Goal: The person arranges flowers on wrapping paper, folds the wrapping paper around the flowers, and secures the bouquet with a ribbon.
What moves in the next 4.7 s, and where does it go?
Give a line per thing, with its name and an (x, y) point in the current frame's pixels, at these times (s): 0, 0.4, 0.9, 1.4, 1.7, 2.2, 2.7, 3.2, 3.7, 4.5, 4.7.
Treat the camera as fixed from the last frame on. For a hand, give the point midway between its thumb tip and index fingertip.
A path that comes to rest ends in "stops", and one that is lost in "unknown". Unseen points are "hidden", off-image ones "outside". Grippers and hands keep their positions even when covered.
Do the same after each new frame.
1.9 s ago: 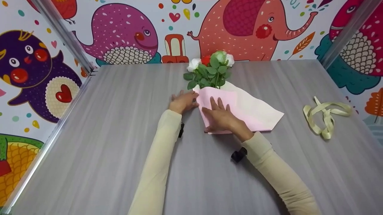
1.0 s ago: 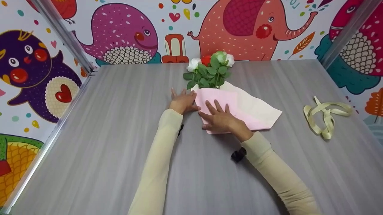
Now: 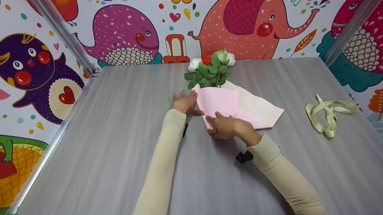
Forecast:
right hand: (207, 131) (213, 140) (209, 137) (212, 140) (214, 123) (243, 105) (271, 113) (273, 117) (277, 107) (264, 93) (268, 90)

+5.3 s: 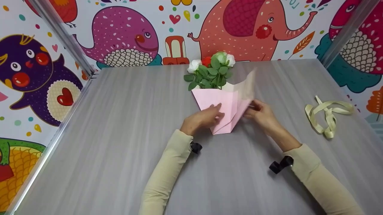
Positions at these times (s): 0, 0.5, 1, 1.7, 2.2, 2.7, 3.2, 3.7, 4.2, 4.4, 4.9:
pink and cream wrapping paper: (225, 106) (216, 103) (213, 106) (211, 107) (211, 108) stops
left hand: (221, 118) (191, 96) (204, 94) (215, 116) (214, 119) (219, 122) (220, 124) (220, 125) (220, 125) (223, 122) (221, 121)
right hand: (243, 108) (226, 108) (216, 112) (218, 117) (222, 118) (221, 121) (221, 120) (225, 114) (228, 110) (229, 111) (229, 108)

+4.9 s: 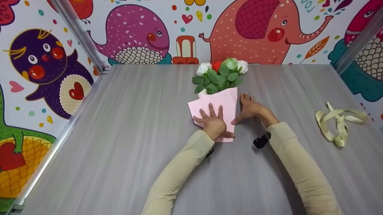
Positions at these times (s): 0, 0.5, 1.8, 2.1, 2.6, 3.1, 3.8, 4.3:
right hand: (237, 110) (239, 97) (246, 90) (246, 90) (243, 94) (233, 112) (238, 96) (246, 88)

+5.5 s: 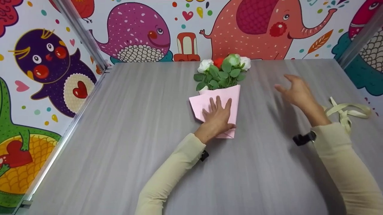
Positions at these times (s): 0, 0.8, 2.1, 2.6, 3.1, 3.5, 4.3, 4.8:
pink and cream wrapping paper: (218, 109) (219, 108) (186, 106) (163, 106) (146, 106) stops
bunch of roses with green leaves: (221, 72) (221, 72) (195, 71) (174, 71) (158, 71) stops
pale yellow satin ribbon: (344, 114) (341, 117) (337, 117) (336, 117) (336, 117) (336, 117) (316, 115) (274, 116)
left hand: (233, 115) (234, 112) (200, 109) (178, 108) (158, 110) (157, 109) (160, 104) (193, 101)
right hand: (278, 82) (324, 109) (323, 119) unknown

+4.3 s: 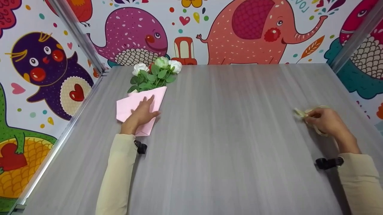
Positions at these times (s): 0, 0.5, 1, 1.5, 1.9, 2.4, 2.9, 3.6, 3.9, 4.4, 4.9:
pale yellow satin ribbon: (310, 117) (269, 118) (242, 120) (235, 115) (229, 108) (226, 119) (219, 109) (209, 111) (209, 115) (209, 121) (215, 125)
left hand: (157, 107) (190, 104) (229, 115) (222, 115) (212, 106) (218, 112) (205, 115) (159, 119) (145, 126) (131, 132) (125, 133)
right hand: (304, 121) (262, 112) (231, 102) (235, 96) (241, 95) (220, 110) (230, 112) (254, 111) (264, 113) (280, 119) (298, 125)

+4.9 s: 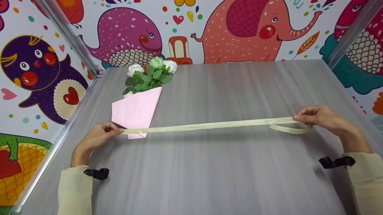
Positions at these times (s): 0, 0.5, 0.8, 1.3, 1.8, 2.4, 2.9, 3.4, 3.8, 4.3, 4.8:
pale yellow satin ribbon: (211, 125) (215, 133) (216, 134) (219, 137) stops
left hand: (121, 135) (118, 141) (113, 141) (108, 141) (107, 134) (110, 137) (108, 113) (116, 109) (124, 111) (124, 114) (127, 112)
right hand: (295, 122) (305, 129) (310, 130) (320, 137) unknown

